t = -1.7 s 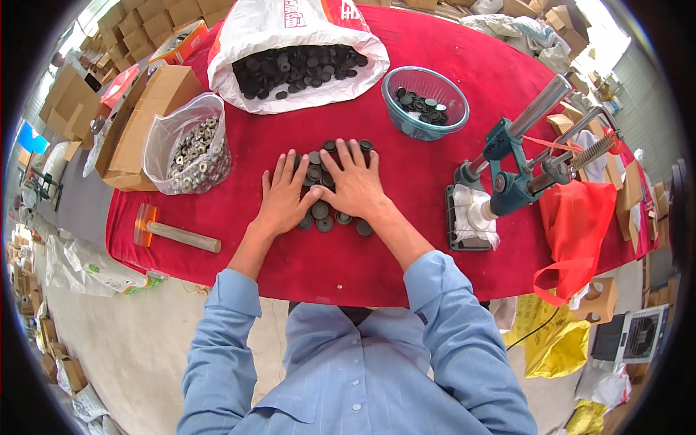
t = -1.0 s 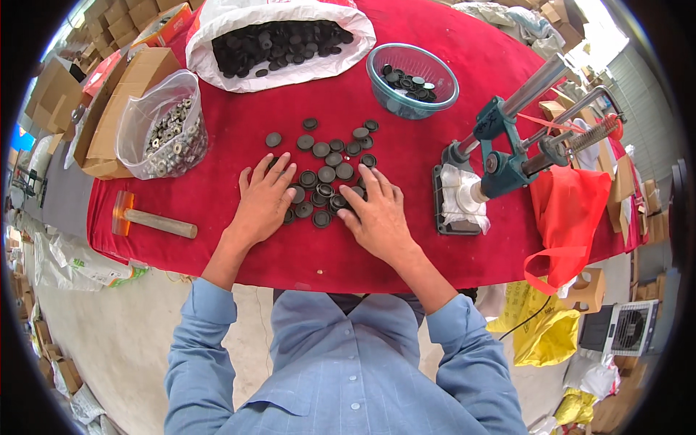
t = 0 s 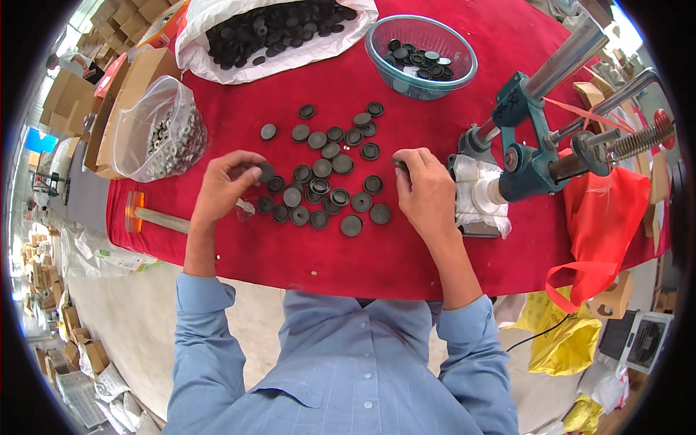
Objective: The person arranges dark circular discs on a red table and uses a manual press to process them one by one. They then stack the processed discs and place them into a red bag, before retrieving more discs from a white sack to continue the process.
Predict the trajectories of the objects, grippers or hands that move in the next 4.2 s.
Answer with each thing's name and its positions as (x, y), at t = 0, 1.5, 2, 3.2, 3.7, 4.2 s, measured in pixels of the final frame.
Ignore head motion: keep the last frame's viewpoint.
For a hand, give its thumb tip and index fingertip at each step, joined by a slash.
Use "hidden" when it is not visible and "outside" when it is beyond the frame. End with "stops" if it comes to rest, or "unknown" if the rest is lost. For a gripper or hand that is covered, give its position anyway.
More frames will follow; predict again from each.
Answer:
left hand: (257, 173)/(261, 161) (276, 146)/(273, 131) (306, 152)/(310, 133) (320, 158)/(326, 137) (291, 156)/(297, 149) (306, 191)/(310, 175)
right hand: (396, 174)/(397, 161) (355, 184)/(358, 158) (394, 146)/(392, 126) (346, 164)/(336, 149) (370, 163)/(368, 156) (335, 183)/(335, 165)

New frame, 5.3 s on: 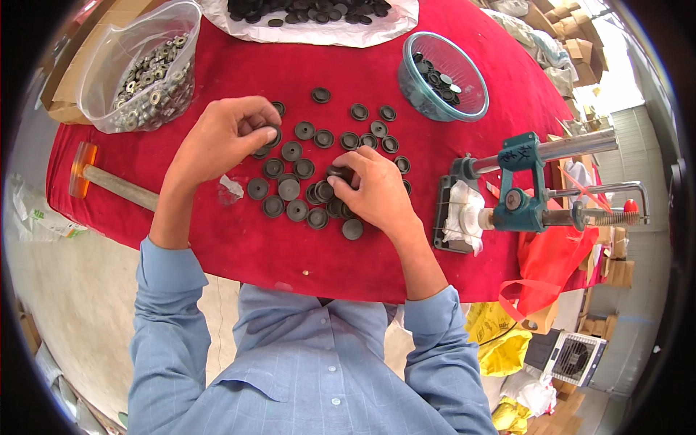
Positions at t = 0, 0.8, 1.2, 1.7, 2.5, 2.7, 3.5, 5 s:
left hand: (267, 136)/(272, 125) (288, 199)/(290, 179) (258, 210)/(254, 204) (264, 229)/(267, 218) (305, 238)/(310, 219) (309, 236)/(314, 220) (325, 230)/(331, 216) (282, 251)/(253, 186)
right hand: (335, 185)/(338, 166) (339, 187)/(340, 167) (323, 190)/(328, 169) (367, 203)/(377, 181) (337, 234)/(338, 217) (339, 247)/(340, 236) (355, 253)/(365, 238) (354, 265)/(392, 217)

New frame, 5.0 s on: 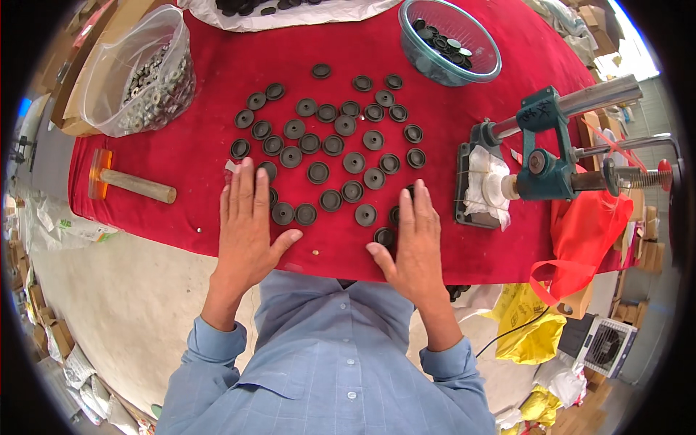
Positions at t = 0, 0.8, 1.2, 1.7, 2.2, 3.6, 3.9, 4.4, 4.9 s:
left hand: (296, 232)/(260, 169) (284, 165)/(259, 113) (301, 118)/(281, 76) (326, 112)/(327, 76) (298, 221)/(263, 151) (305, 232)/(303, 211) (307, 233)/(306, 216) (147, 130)/(148, 113) (151, 75)/(146, 61)
right hand: (371, 244)/(408, 191) (378, 143)/(404, 104) (348, 87)/(355, 59) (352, 97)/(350, 78) (358, 244)/(403, 180) (361, 219)/(366, 207) (386, 207)/(391, 195) stops

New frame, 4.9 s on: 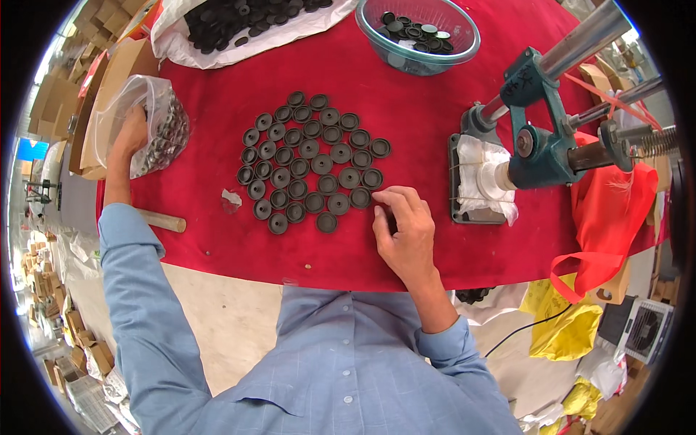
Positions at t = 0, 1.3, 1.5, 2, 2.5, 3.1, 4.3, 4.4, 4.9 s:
handful of metal bearings: hidden hidden hidden (133, 114) (340, 239) (333, 249) (300, 272) (301, 272) (307, 269)
small metal bearing: hidden hidden hidden hidden (363, 233) (378, 219) hidden hidden (337, 205)
left hand: (157, 116)/(150, 103) (167, 99)/(153, 98) (152, 99)/(143, 98) (122, 102)/(133, 97) (334, 205)/(356, 224) (326, 216)/(350, 232) (293, 242)/(311, 254) (294, 241)/(313, 252) (295, 239)/(321, 245)
right hand: (380, 209)/(380, 196) (375, 211)/(376, 203) (374, 210)/(375, 203) (383, 207)/(381, 198) (370, 233)/(362, 213) (376, 231)/(378, 213) (365, 225)/(351, 202) (366, 227)/(351, 202) (319, 270)/(321, 231)

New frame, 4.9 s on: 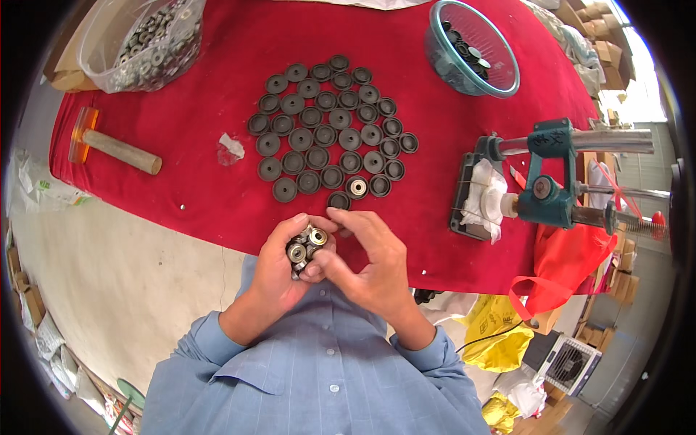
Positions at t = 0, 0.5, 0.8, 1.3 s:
small metal bearing: (316, 236) (328, 228) (382, 171) hidden
left hand: (297, 213)/(326, 225) (296, 214)/(333, 211) (296, 214)/(331, 218) (300, 217)/(334, 226)
right hand: (322, 253)/(335, 211) (326, 239)/(336, 205) (375, 181)/(384, 167) (373, 177)/(377, 162)

